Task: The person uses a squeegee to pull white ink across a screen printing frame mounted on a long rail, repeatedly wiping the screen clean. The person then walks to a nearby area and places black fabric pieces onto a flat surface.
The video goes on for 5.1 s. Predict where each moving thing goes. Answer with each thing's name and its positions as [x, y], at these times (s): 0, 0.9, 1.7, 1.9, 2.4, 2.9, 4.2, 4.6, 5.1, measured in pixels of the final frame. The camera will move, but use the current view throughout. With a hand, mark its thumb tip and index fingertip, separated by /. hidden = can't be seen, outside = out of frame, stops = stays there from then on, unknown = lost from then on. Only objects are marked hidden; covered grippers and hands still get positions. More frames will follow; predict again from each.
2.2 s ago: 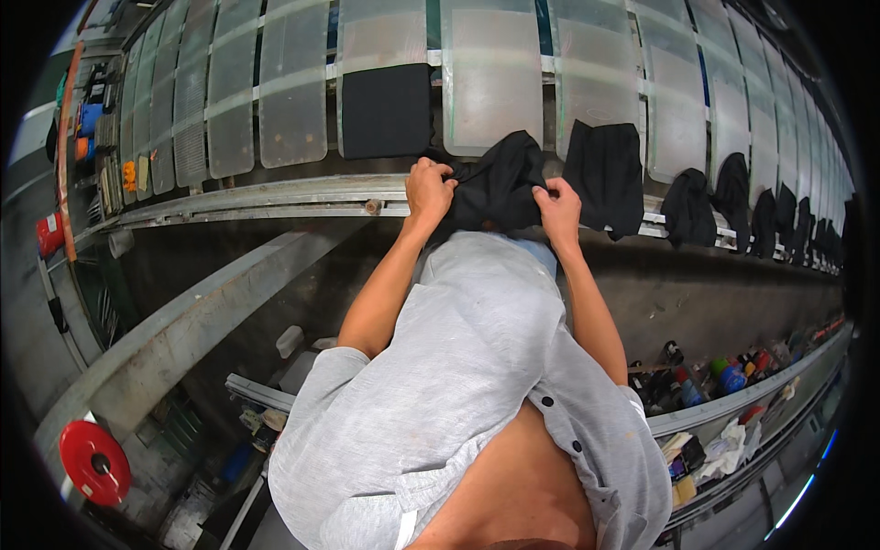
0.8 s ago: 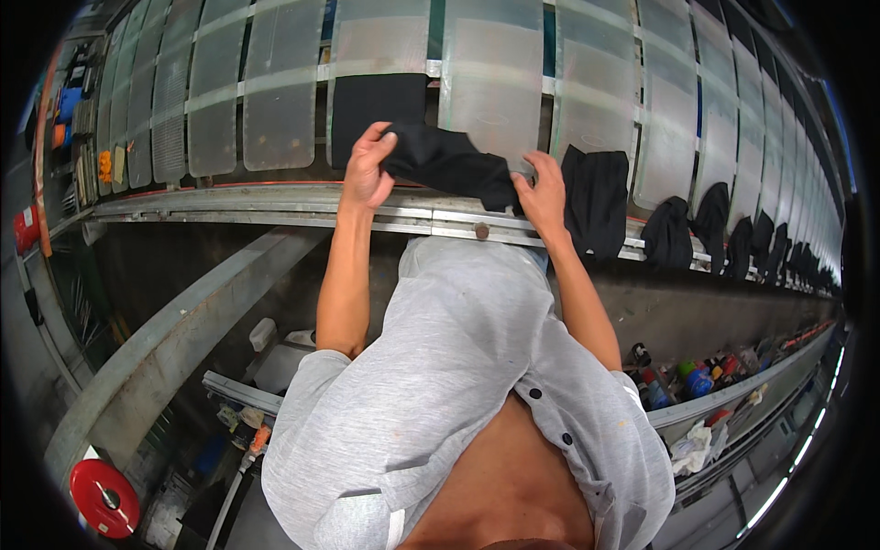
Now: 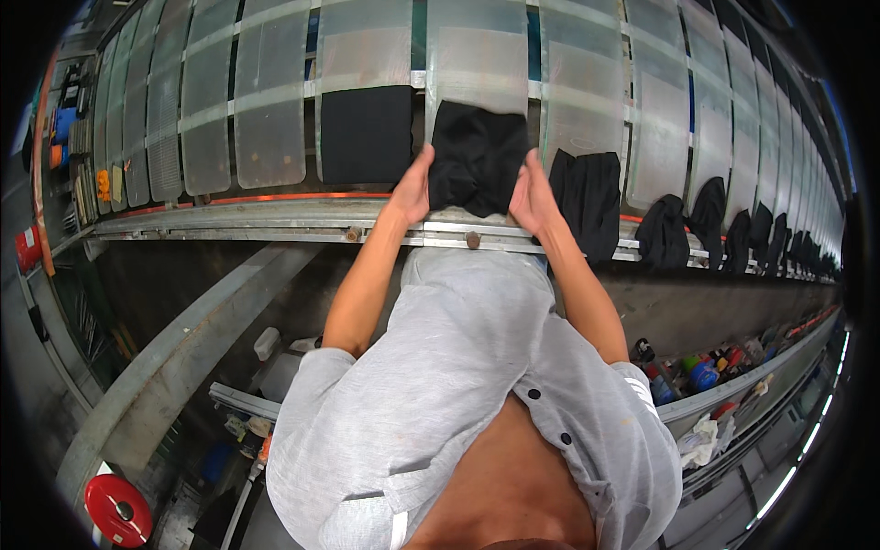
black fabric piece: [477, 158] [495, 138] stops
left hand: [424, 143]/[456, 152] [449, 125]/[444, 139] [449, 142]/[447, 151] [448, 143]/[447, 151] [445, 143]/[446, 153] [445, 144]/[445, 154] [437, 143]/[428, 144] [496, 192]/[471, 143] [490, 175]/[461, 131]
right hand: [526, 154]/[498, 150] [554, 129]/[549, 138] [552, 147]/[547, 155] stops

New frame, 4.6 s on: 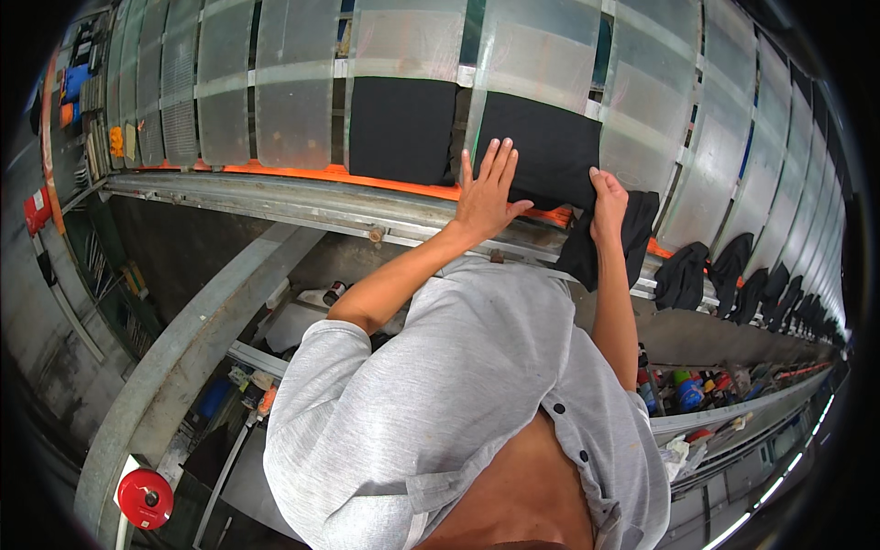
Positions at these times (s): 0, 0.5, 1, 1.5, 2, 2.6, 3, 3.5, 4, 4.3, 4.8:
left hand: [530, 206]/[515, 152] [529, 189]/[507, 138] [540, 151]/[521, 99] [596, 140]/[592, 90] [437, 158]/[430, 152] [476, 191]/[470, 188] [473, 203]/[470, 200] [471, 180]/[465, 186] [467, 177]/[461, 178] [470, 173]/[465, 173] [474, 176]/[466, 169]
right hand: [593, 170]/[588, 173] [594, 170]/[587, 172] [591, 171]/[585, 171] [591, 170]/[585, 171] [562, 216]/[560, 211] [554, 214]/[552, 227] [557, 219]/[556, 220] [560, 199]/[557, 201] stops

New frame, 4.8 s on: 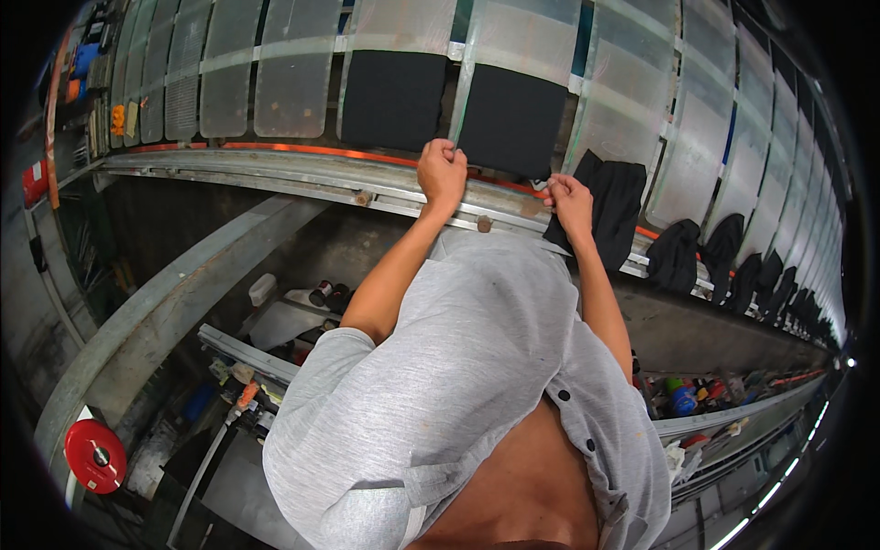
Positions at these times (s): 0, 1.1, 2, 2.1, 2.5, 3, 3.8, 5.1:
black fabric piece: [608, 208] [608, 208] [622, 241] [620, 247] [656, 200] [625, 237] [647, 240] [627, 151]
left hand: [463, 151]/[455, 145] [541, 79]/[514, 35] [572, 202]/[573, 197] [571, 192]/[572, 186] [612, 156]/[621, 171] [612, 202]/[611, 198] [600, 228]/[601, 223] [579, 150]/[578, 139]
right hand: [552, 180]/[550, 178] [599, 190]/[597, 184] [647, 226]/[633, 221] [640, 233]/[633, 226] [644, 233]/[634, 215] [635, 224]/[625, 217] [670, 237]/[666, 233] [648, 189]/[649, 180]

